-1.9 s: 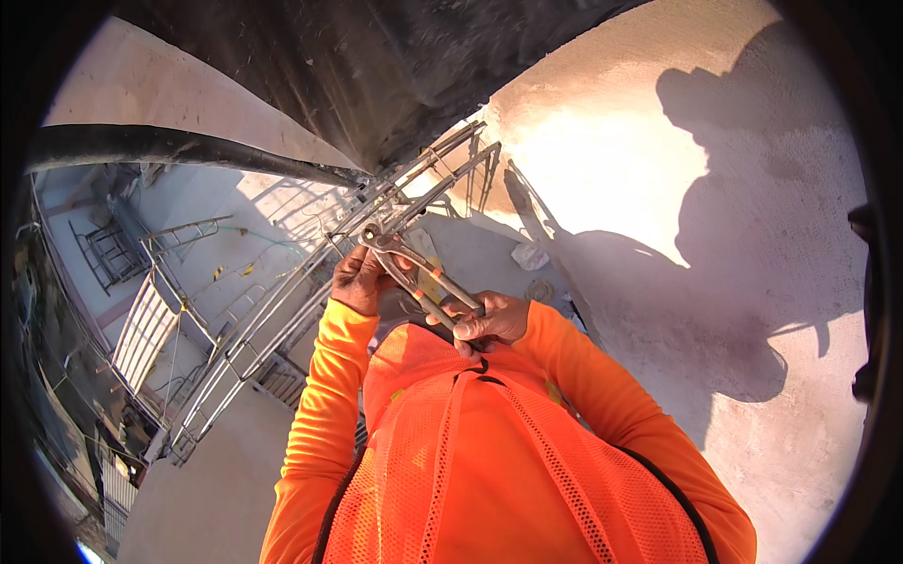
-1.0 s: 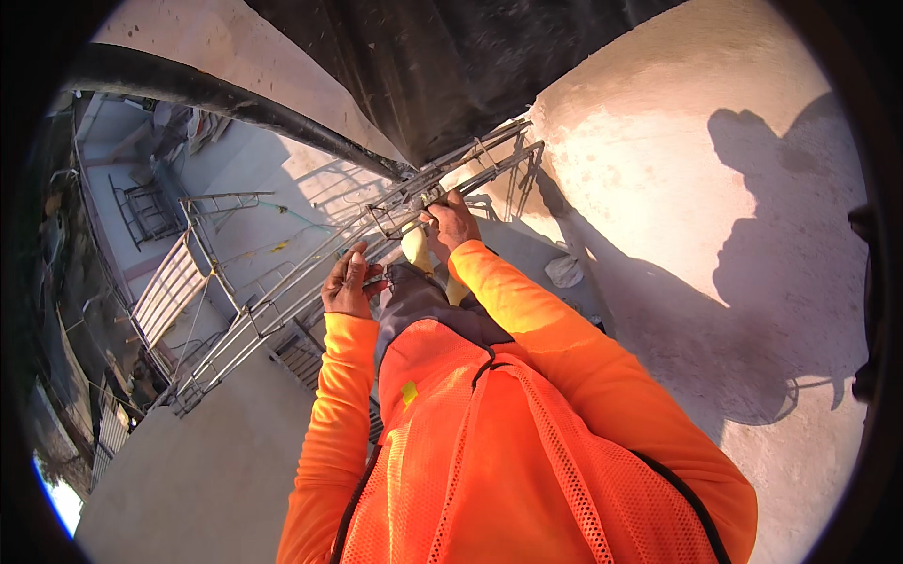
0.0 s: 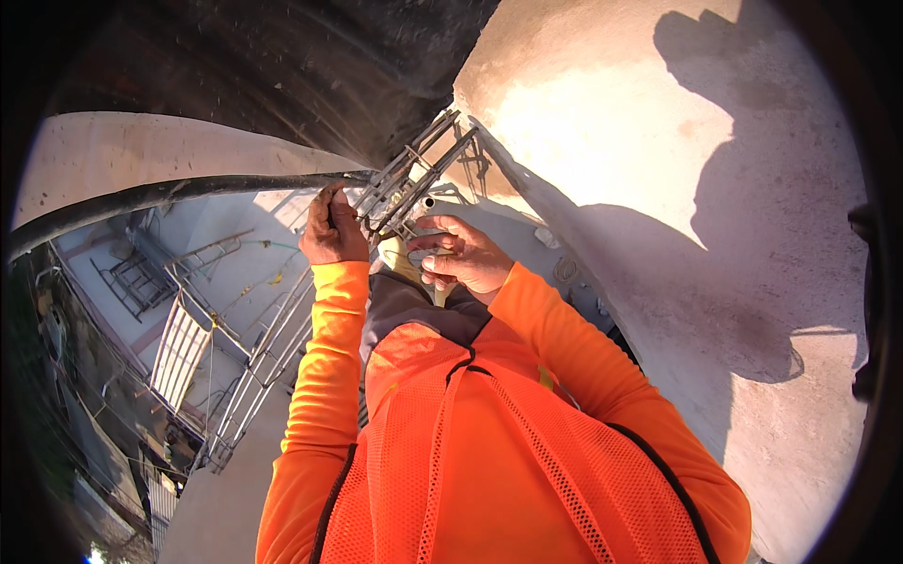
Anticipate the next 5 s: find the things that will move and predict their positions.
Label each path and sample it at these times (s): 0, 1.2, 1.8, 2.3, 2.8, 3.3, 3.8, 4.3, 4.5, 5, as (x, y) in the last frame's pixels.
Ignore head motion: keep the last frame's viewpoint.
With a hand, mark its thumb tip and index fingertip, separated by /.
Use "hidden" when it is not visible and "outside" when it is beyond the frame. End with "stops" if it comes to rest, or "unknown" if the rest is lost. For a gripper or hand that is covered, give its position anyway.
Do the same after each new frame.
thin piece of tie wire: (353, 209) (366, 160) (397, 155) (415, 152) (419, 150) (413, 155) (415, 152) (422, 150) hidden hidden
left hand: (341, 194)/(342, 185) (362, 155)/(369, 153) (397, 149)/(392, 154) (403, 137)/(399, 145) (411, 145)/(411, 150) (403, 173)/(399, 152) (410, 149)/(394, 149) (427, 182)/(416, 160) (425, 187)/(420, 159) (309, 194)/(306, 185)
right hand: (427, 257)/(416, 236) (454, 273)/(449, 266) (451, 157)/(457, 146) (431, 161)/(435, 160) (432, 156)/(435, 155) (417, 158)/(427, 153) (420, 158)/(429, 153) (435, 147)/(435, 141) (402, 129)/(402, 125) (410, 178)/(396, 154)

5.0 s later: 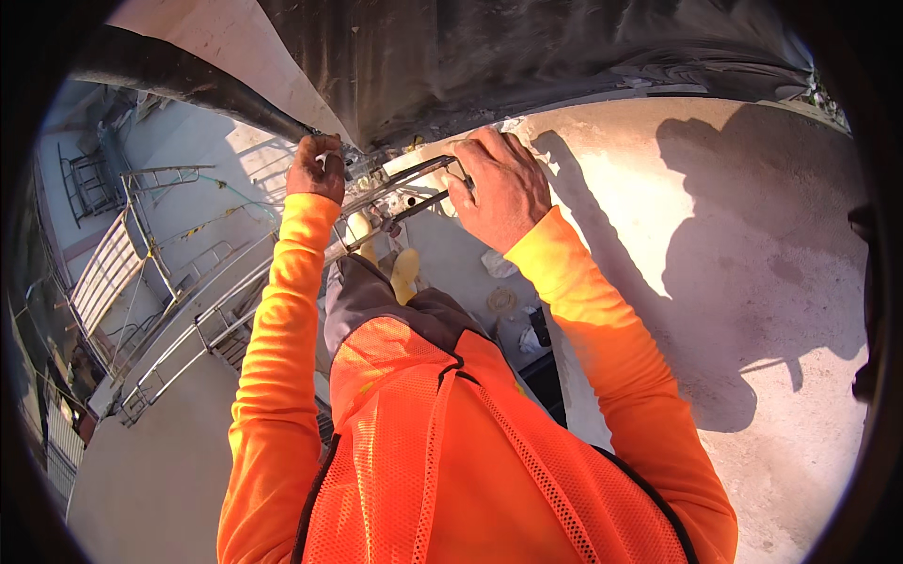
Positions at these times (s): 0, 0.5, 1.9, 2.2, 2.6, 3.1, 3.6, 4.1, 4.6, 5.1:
metal pincers with orange-banded handles: hidden (373, 239) (481, 123) (489, 161) (491, 158) (488, 148) (528, 174) hidden hidden hidden
left hand: (333, 154)/(333, 144) (397, 249)/(367, 194) (438, 190)/(422, 161) (427, 181)/(420, 165) (431, 190)/(420, 162) (429, 187)/(421, 161) (523, 186)/(502, 138) (539, 168)/(511, 112) (504, 130)/(485, 80) (533, 141)/(517, 102)
right hand: (462, 186)/(461, 158) (367, 262)/(376, 228) (499, 115)/(486, 100) (513, 178)/(521, 166) (534, 190)/(534, 166) (505, 152)/(527, 148) (499, 148)/(522, 169) (533, 151)/(537, 133) (516, 118)/(514, 99) (511, 116)/(511, 94)

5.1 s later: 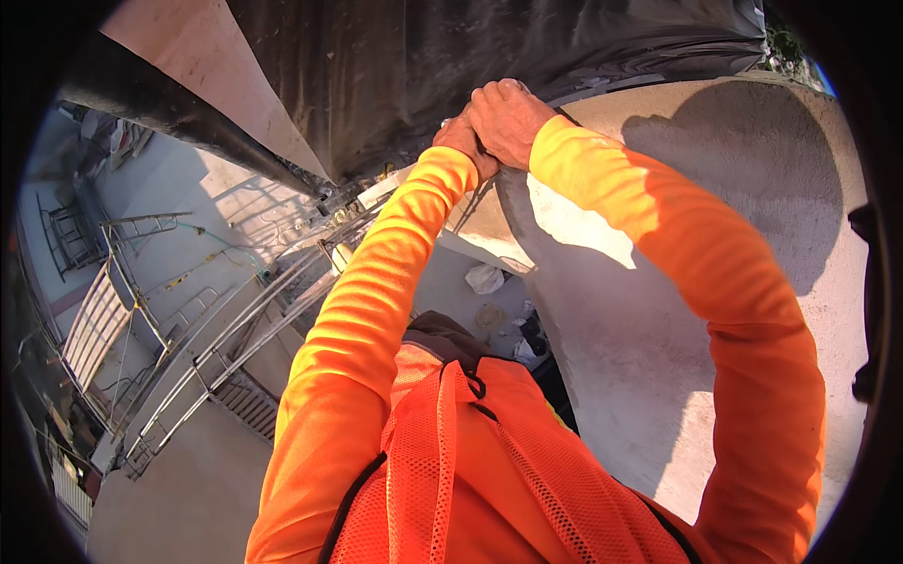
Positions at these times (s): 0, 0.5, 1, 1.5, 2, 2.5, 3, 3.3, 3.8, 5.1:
metal pincers with orange-banded handles: hidden hidden hidden (488, 173) (480, 198) (473, 222) (459, 302) (474, 297) (477, 326) (389, 309)
left hand: (512, 148)/(492, 113) (516, 152)/(492, 127) (513, 179)/(491, 133) (439, 265)/(425, 247) (499, 173)/(483, 117) (428, 226)/(419, 222) (420, 285)/(415, 284) (308, 270)/(301, 268) (296, 249)/(288, 249) (253, 276)/(247, 264)
right hand: (490, 126)/(487, 106) (511, 144)/(506, 127) (521, 175)/(516, 153) (525, 179)/(531, 169) (506, 192)/(510, 173) (491, 236)/(484, 234) (470, 337)/(469, 326) (485, 331)/(485, 322) (489, 355)/(489, 351) (409, 306)/(402, 305)

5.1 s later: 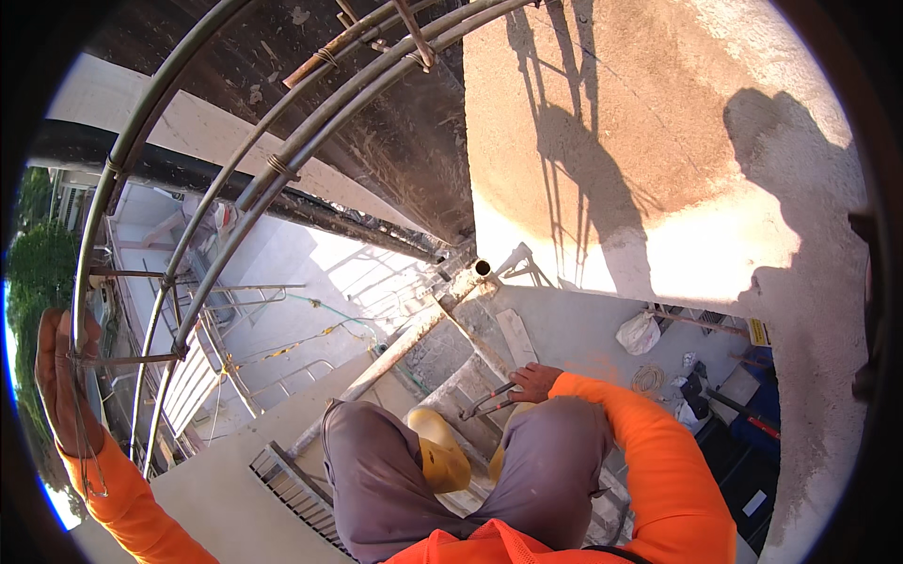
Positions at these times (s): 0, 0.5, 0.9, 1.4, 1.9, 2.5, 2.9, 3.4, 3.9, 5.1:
folded loop of tie wire: (85, 423) (93, 388) (416, 340) (447, 316) (445, 313) (416, 324) (432, 320) (489, 299) (446, 256) (487, 4)
left hand: (62, 341)/(78, 323) (40, 326)/(58, 324) (396, 281)/(400, 274) (396, 259)/(405, 238) (381, 286)/(411, 265) (347, 261)/(370, 249) (365, 266)/(386, 256) (362, 259)/(380, 250) (423, 205)/(442, 196) (453, 22)/(448, 1)
right hand: (523, 396)/(513, 395) (516, 358)/(509, 345) (552, 302)/(498, 276) (490, 318)/(464, 316) (473, 342)/(470, 327) (445, 349)/(442, 333) (466, 334)/(460, 322) (514, 303)/(495, 306) (457, 288)/(442, 261) (489, 37)/(487, 11)

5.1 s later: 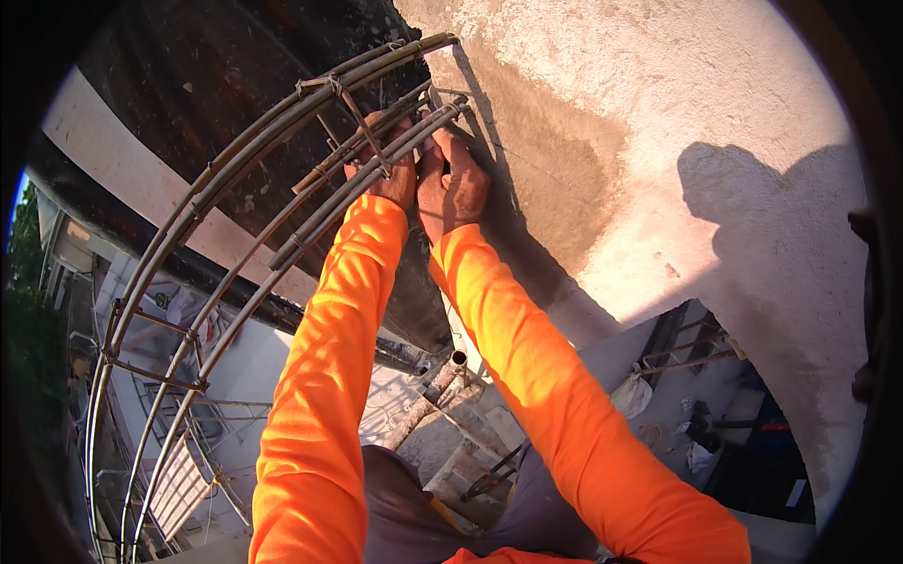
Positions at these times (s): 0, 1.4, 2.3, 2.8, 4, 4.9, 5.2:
metal pincers with orange-banded handles: (491, 477) (491, 477) (491, 477) (491, 477) (479, 332) (392, 198) (408, 185)
folded loop of tie wire: (427, 120) (422, 120) (398, 130) (425, 124) (438, 106) (415, 121) (425, 108)
left hand: (405, 138)/(399, 120) (413, 180)/(418, 169) (376, 136)/(366, 129) (444, 209)/(440, 178) (430, 268)/(409, 214) (446, 281)/(421, 226) (444, 288)/(423, 230)
right hand: (431, 147)/(427, 126) (398, 130)/(420, 116) (401, 122)/(415, 121) (388, 126)/(390, 117) (490, 370)/(490, 354) (411, 223)/(407, 194) (425, 215)/(409, 187)

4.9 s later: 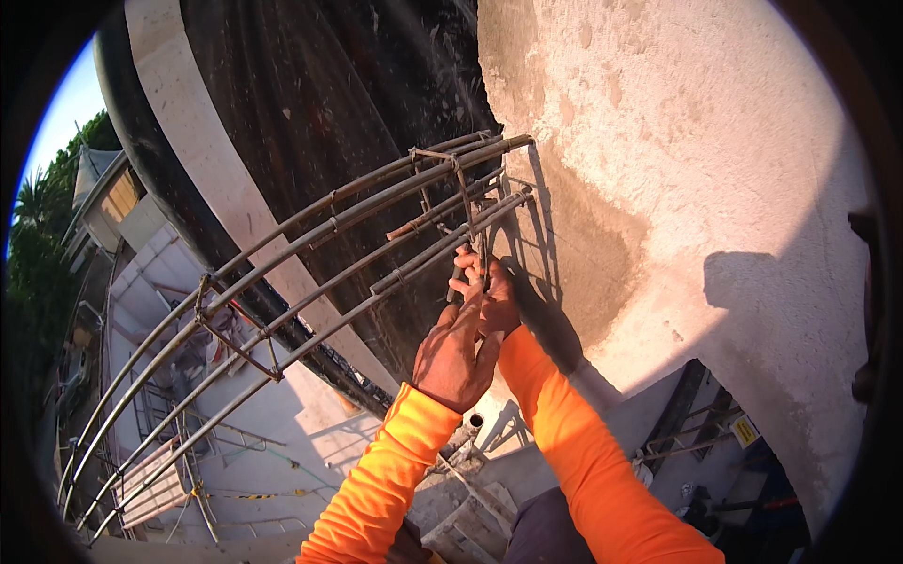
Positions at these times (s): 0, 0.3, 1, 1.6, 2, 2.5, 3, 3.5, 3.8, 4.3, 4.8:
metal pincers with orange-banded handles: (471, 259) (483, 251) (474, 249) (499, 240) (506, 246) (518, 251) (515, 238) (507, 252) (528, 242) (537, 248) (525, 241)
left hand: (494, 337)/(479, 288) (492, 342)/(479, 293) (532, 333)/(500, 277) (524, 334)/(492, 286) (515, 338)/(490, 291) (459, 368)/(462, 297) (361, 300)/(349, 182) (358, 295)/(348, 191) (358, 294)/(345, 192) (359, 297)/(344, 197) (367, 303)/(349, 197)
right hand: (462, 287)/(464, 261) (474, 283)/(465, 256) (469, 286)/(449, 268) (465, 280)/(462, 268) (484, 264)/(475, 264) (474, 288)/(476, 283) (474, 289)/(501, 264) (435, 315)/(448, 294) (482, 302)/(474, 286) (456, 307)/(471, 285) (473, 329)/(453, 302)

